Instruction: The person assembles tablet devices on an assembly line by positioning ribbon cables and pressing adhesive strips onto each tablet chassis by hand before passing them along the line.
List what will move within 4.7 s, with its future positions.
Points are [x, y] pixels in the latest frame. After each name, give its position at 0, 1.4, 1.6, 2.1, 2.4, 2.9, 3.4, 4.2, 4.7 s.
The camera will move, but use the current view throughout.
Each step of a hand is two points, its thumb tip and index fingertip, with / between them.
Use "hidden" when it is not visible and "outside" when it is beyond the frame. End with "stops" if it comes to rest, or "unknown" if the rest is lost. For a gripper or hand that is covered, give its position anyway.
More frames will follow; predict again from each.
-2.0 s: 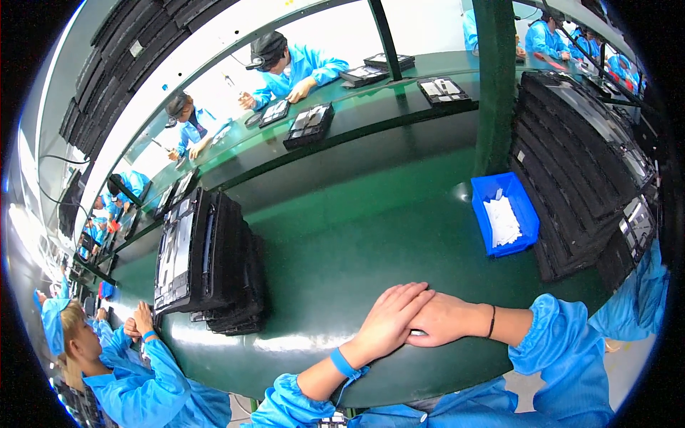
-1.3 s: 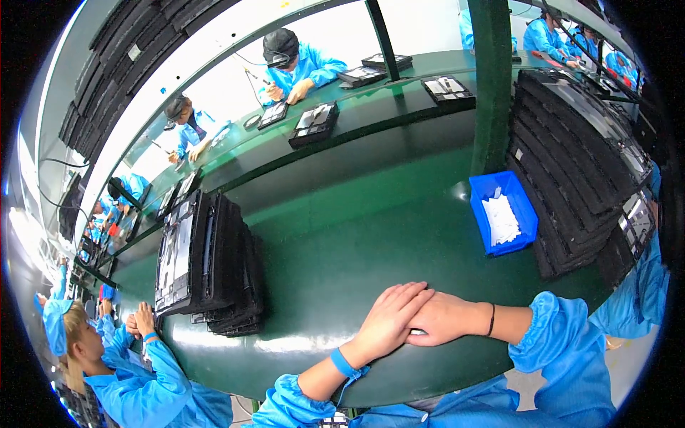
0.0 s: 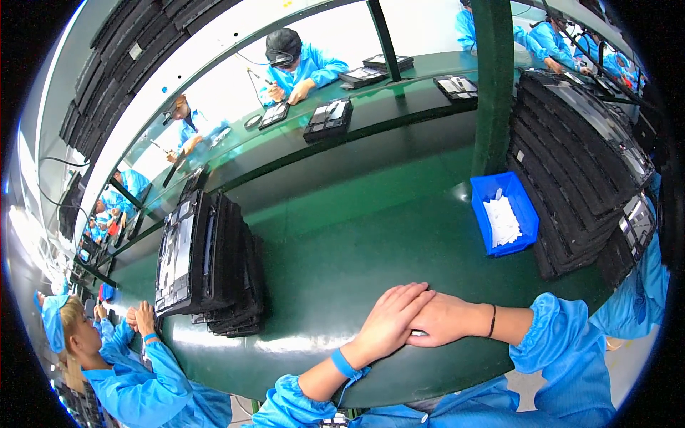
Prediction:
left hand: [416, 321]/[433, 292] [416, 320]/[432, 291] [417, 321]/[435, 291] [408, 322]/[426, 294] [406, 322]/[422, 296] [403, 321]/[421, 295] [400, 322]/[420, 296] [406, 323]/[423, 295] [415, 324]/[430, 293]

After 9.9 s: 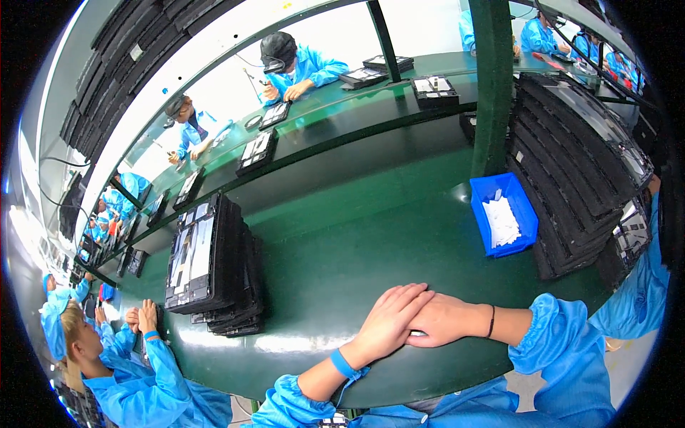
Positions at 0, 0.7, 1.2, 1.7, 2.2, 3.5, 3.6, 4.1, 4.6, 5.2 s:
open black tablet chassis: [468, 126] [468, 126] [468, 126] [468, 126] [468, 126] [468, 126] [424, 139] [424, 154] [396, 165] [406, 263]
wide black ribbon cable: hidden hidden hidden hidden hidden hidden hidden hidden [424, 171] [412, 255]
right hand: [409, 342]/[405, 332] [409, 343]/[407, 332] [411, 344]/[408, 333] [409, 341]/[408, 333] [409, 343]/[409, 333] [402, 128]/[401, 125] [432, 130]/[433, 126] [437, 136]/[443, 137] [406, 143]/[416, 126] [445, 229]/[434, 220]

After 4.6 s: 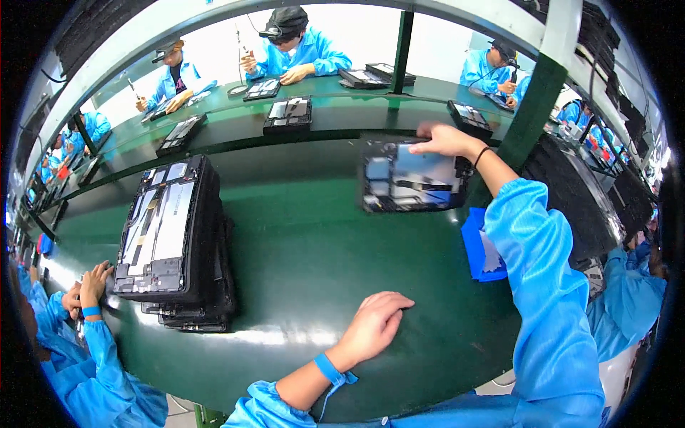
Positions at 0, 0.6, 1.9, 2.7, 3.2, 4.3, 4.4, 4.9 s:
open black tablet chassis: [414, 175] [413, 268] [404, 293] stops
wide black ribbon cable: [420, 186] [413, 271] [412, 365] [414, 312] [406, 300] [406, 302] [406, 300] [409, 293]
narrow black ribbon cable: hidden [449, 355] [435, 377] stops
left hand: [401, 316]/[411, 303] [398, 341]/[356, 287] [392, 350]/[403, 346] [405, 314]/[404, 310] [396, 310]/[390, 306] [399, 311]/[392, 306] [397, 310]/[392, 303] [398, 339]/[417, 329]
right hand: [412, 156]/[421, 142] [440, 248]/[429, 237] [409, 341]/[407, 330] [491, 243]/[495, 243] [427, 343]/[418, 331] [417, 368]/[409, 343] [417, 353]/[410, 329] [434, 358]/[421, 355]

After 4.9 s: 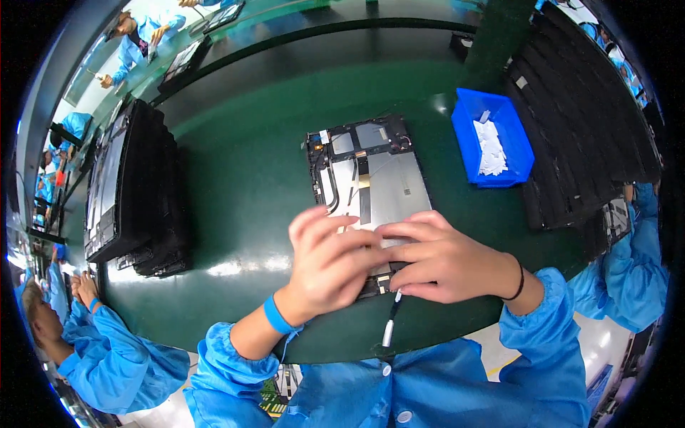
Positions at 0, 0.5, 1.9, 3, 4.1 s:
narrow black ribbon cable: [391, 324] [391, 324] [376, 325] [381, 208] [388, 209]
left hand: [363, 263]/[383, 252] [385, 295]/[408, 291] [369, 282]/[387, 282] [385, 219]/[372, 223] [389, 219]/[378, 217]
right hand: [414, 290]/[395, 286] [404, 276]/[395, 270] [446, 159]/[446, 159] [499, 139]/[501, 130] [413, 270]/[408, 261]

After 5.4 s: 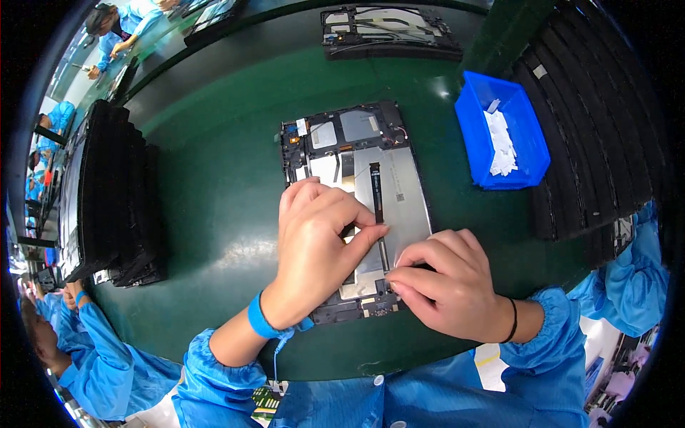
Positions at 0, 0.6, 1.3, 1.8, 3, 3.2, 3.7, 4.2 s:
open black tablet chassis: [359, 209] [359, 209] [366, 201] [97, 163] [63, 203] stops
open black tablet chassis: [387, 34] [387, 34] [387, 34] [387, 34] [309, 61] [286, 55] [285, 96] [375, 214]
wide black ribbon cable: hidden hidden [354, 208] [71, 182] [54, 215] [54, 215] [54, 215] hidden
narrow black ribbon cable: [380, 221] [382, 221] [383, 203] hidden hidden hidden hidden hidden
left hand: [381, 231]/[361, 230] [381, 231]/[364, 229] [319, 224]/[294, 192] [280, 185]/[288, 169] [317, 195]/[317, 175] [318, 194]/[316, 174] [286, 204]/[247, 160] [360, 308]/[309, 255]
right hand: [400, 287]/[404, 283] [396, 305]/[394, 285] [415, 210]/[433, 160] [125, 118]/[159, 63] [327, 36]/[335, 30] [300, 27]/[305, 18] [350, 52]/[345, 35] [417, 203]/[426, 158]

